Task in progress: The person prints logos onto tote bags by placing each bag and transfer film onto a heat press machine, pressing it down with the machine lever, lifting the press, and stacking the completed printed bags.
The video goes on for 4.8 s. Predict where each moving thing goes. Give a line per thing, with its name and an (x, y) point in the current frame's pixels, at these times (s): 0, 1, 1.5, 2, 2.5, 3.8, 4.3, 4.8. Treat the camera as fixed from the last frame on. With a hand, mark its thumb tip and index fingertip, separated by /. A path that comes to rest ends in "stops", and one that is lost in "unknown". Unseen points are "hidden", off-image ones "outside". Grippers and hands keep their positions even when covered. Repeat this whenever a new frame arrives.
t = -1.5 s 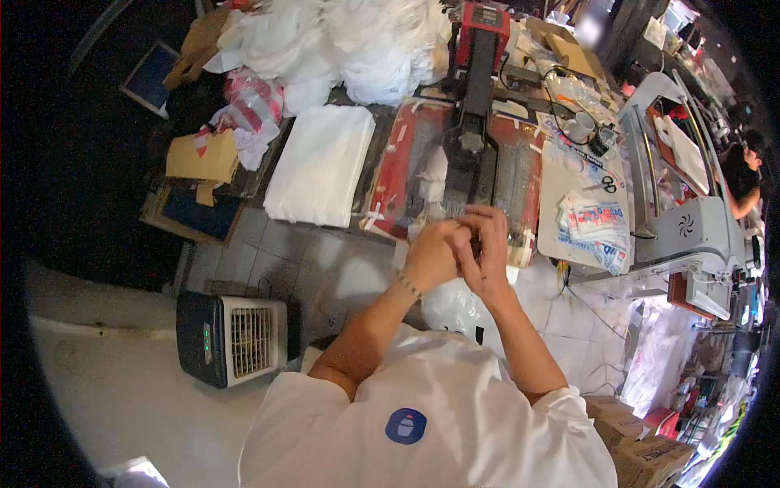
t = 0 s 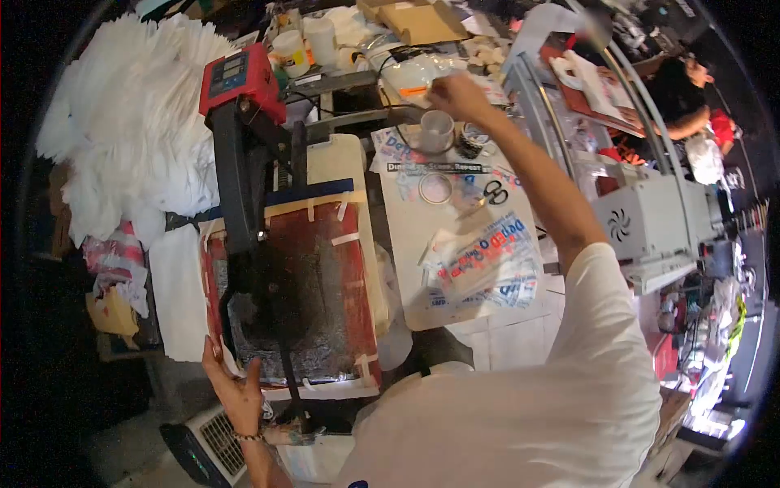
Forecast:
heat press top plate with lever: (286, 299) (286, 299) (286, 299) (286, 299) (286, 299) (276, 310) (239, 269) (199, 218)
black power plug with cord: (412, 51) (403, 56) (449, 69) (448, 71) (445, 66) (268, 469) hidden hidden
clear logo transfer film: hidden hidden hidden hidden hidden hidden (298, 302) (293, 318)
left hand: (256, 358)/(212, 335) (258, 345)/(218, 336) (254, 345)/(220, 339) (252, 348)/(217, 336) (254, 341)/(220, 329) (219, 297)/(213, 278) unknown
right hand: (428, 95)/(436, 93) (412, 58)/(412, 51) (444, 79)/(450, 73) (441, 81)/(451, 74) (435, 67)/(444, 63) (247, 485)/(243, 466) unknown

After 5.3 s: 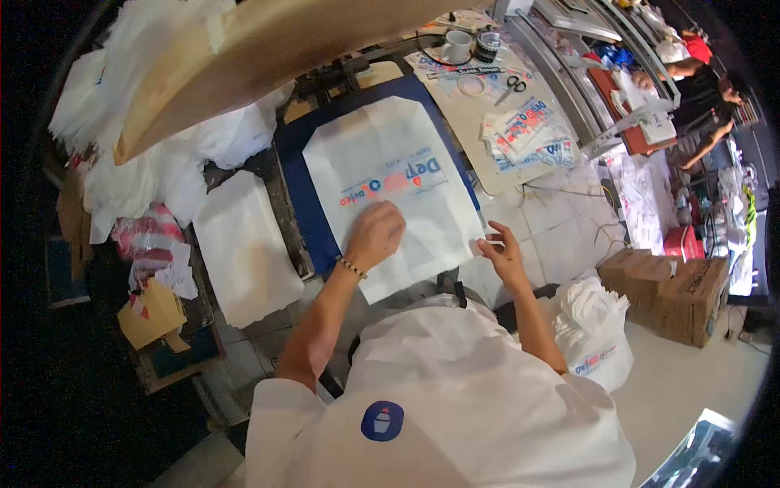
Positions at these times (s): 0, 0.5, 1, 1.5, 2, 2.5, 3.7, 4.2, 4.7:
white tote bag: (392, 195) (390, 200) (398, 200) (684, 317) (633, 359) (594, 298) stops
white tote bag: (247, 248) (247, 248) (247, 248) (247, 248) (247, 248) (247, 248) (256, 249) (214, 257) (354, 219)
clear logo transfer film: (402, 189) (412, 202) (436, 312) hidden hidden hidden hidden hidden hidden
clear logo transfer film: (522, 127) (522, 127) (522, 127) (522, 127) (522, 127) (522, 127) (519, 125) (531, 125) (565, 136)
left hand: (398, 222)/(396, 223) (421, 233)/(419, 234) (438, 321)/(441, 315) (439, 306)/(438, 295) (479, 291)/(480, 281) (442, 311)/(437, 304) (211, 254)/(196, 263) (178, 270)/(172, 260) (290, 235)/(280, 226)
right hand: (479, 238)/(488, 222) (479, 227)/(483, 214) (449, 174)/(448, 159) (633, 321)/(648, 319) (585, 361)/(586, 373) (593, 320)/(601, 323) (522, 140)/(528, 141) (548, 124)/(551, 118) (571, 117)/(577, 107)

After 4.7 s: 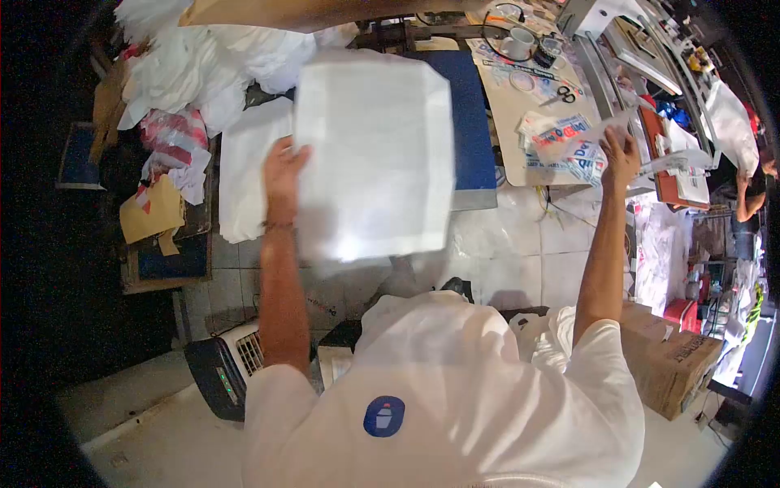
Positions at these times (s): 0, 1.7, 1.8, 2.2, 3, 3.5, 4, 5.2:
heat press top plate with lever: (317, 10) (317, 10) (317, 10) (317, 10) (440, 69) (419, 147) (378, 137) (394, 110)
white tote bag: (372, 159) (415, 153) stops
clear logo transfer film: (597, 140) (421, 122) stops
left hand: (306, 147)/(300, 137) (380, 157)/(385, 142) (381, 158)/(385, 142) (383, 145)/(387, 119) unknown
right hand: (608, 129)/(616, 123) (464, 157)/(460, 142) (464, 157)/(460, 142) (466, 154)/(468, 134) (477, 308)/(478, 307) (507, 226)/(510, 232) (397, 208)/(404, 199) (376, 221)/(389, 212)

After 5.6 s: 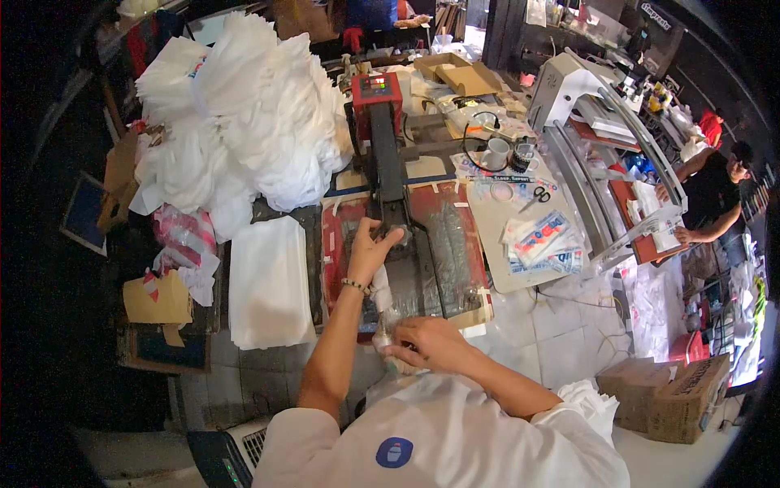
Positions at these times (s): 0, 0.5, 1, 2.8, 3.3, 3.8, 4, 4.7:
heat press top plate with lever: (405, 254) (401, 256) (401, 256) hidden hidden (356, 118) stops
clear logo transfer film: (418, 253) (418, 253) (418, 253) (418, 253) (417, 253) (417, 253) (428, 252) (442, 285)
left hand: (401, 229)/(378, 222) (367, 416)/(397, 394) outside unknown
right hand: (392, 348)/(406, 340) outside unknown

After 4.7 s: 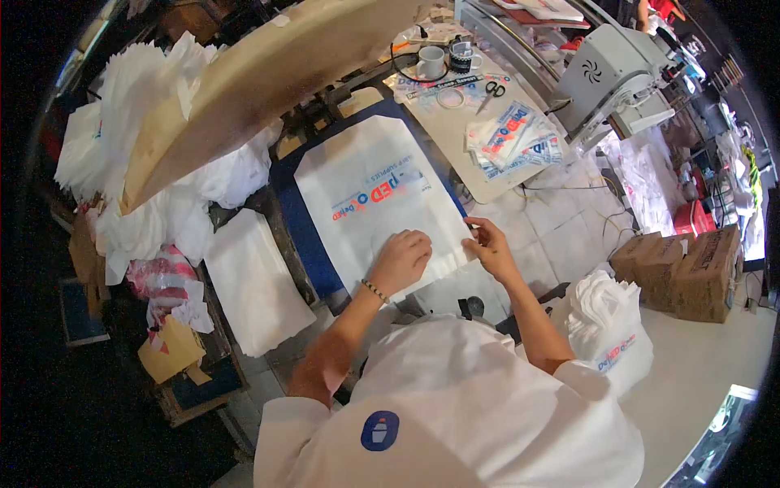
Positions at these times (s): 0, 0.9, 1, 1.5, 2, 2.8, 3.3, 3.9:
white tote bag: (381, 205) (684, 280) (704, 311) (655, 341) (618, 317) stops
white tote bag: (256, 281) (256, 281) (256, 281) (256, 281) (256, 281) (260, 282) (231, 284) (369, 214)
clear logo transfer film: (506, 132) (506, 132) (506, 132) (506, 132) (506, 132) (506, 125) (515, 125) (524, 125)
left hand: (424, 246)/(422, 246) (447, 320)/(447, 309) (447, 317)/(448, 307) (423, 328)/(419, 323) (378, 321)/(377, 317) (226, 297)/(221, 305) (204, 296)/(199, 286) (302, 236)/(291, 229)
right hand: (465, 238)/(465, 218) (646, 292)/(664, 287) (648, 320)/(662, 320) (601, 350)/(607, 366) (631, 312)/(638, 314) (497, 148)/(501, 148) (520, 129)/(523, 131) (534, 106)/(535, 95)

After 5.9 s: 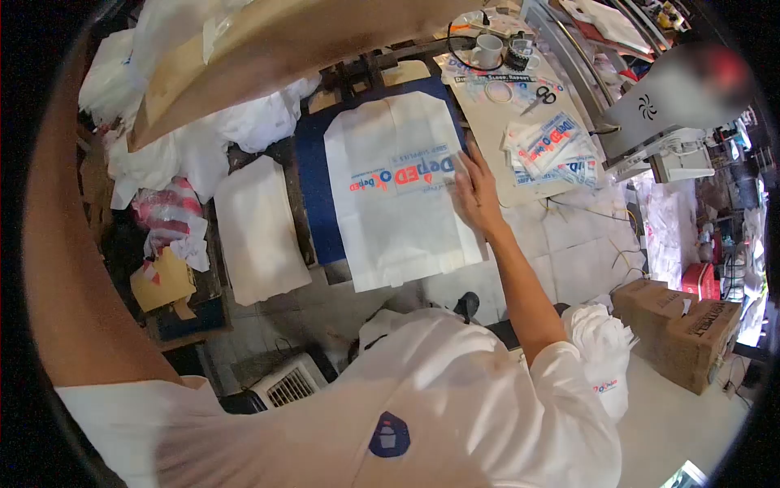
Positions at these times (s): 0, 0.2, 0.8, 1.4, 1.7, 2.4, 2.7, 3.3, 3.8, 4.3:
heat press top plate with lever: hidden (298, 50) (400, 186) (391, 180) stops

